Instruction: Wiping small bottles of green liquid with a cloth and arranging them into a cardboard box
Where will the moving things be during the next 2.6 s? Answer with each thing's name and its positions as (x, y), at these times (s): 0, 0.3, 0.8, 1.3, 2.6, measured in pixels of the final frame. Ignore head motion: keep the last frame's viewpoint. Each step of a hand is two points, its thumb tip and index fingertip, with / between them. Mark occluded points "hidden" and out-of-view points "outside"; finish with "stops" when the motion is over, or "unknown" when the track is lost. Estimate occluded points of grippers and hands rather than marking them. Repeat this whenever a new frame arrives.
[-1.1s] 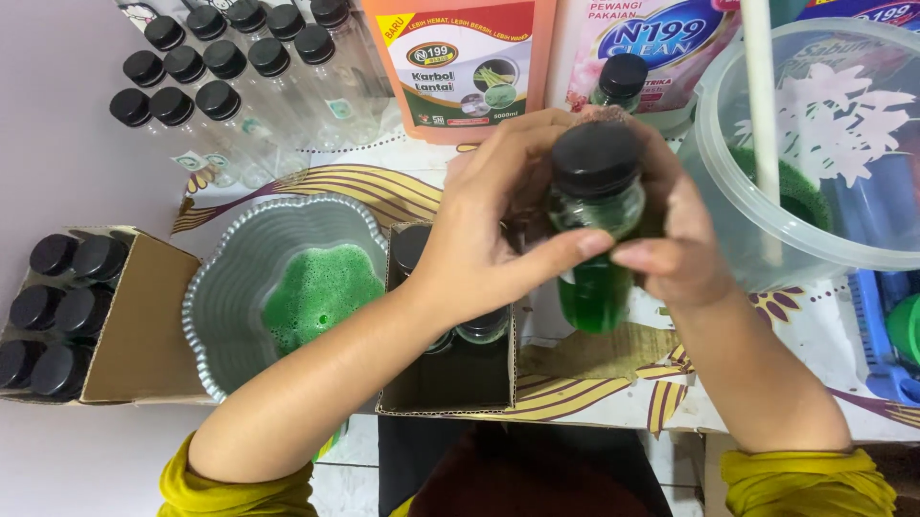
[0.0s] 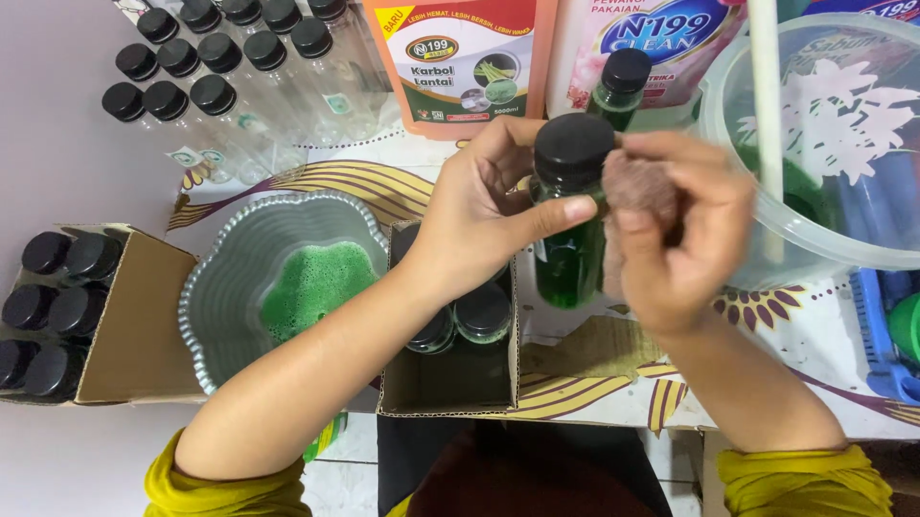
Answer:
small black-capped bottle of green liquid: (569, 215) (538, 196) (557, 223) (545, 198) (558, 209)
pinkish-brown cloth: (634, 201) (585, 222) (600, 229) (601, 216) (615, 213)
left hand: (586, 211)/(567, 145) (541, 165)/(537, 119) (563, 191)/(570, 147) (538, 148)/(551, 113) (561, 174)/(579, 144)
right hand: (634, 205)/(668, 174) (575, 252)/(551, 213) (608, 225)/(591, 187) (522, 280)/(530, 266) (546, 278)/(556, 267)

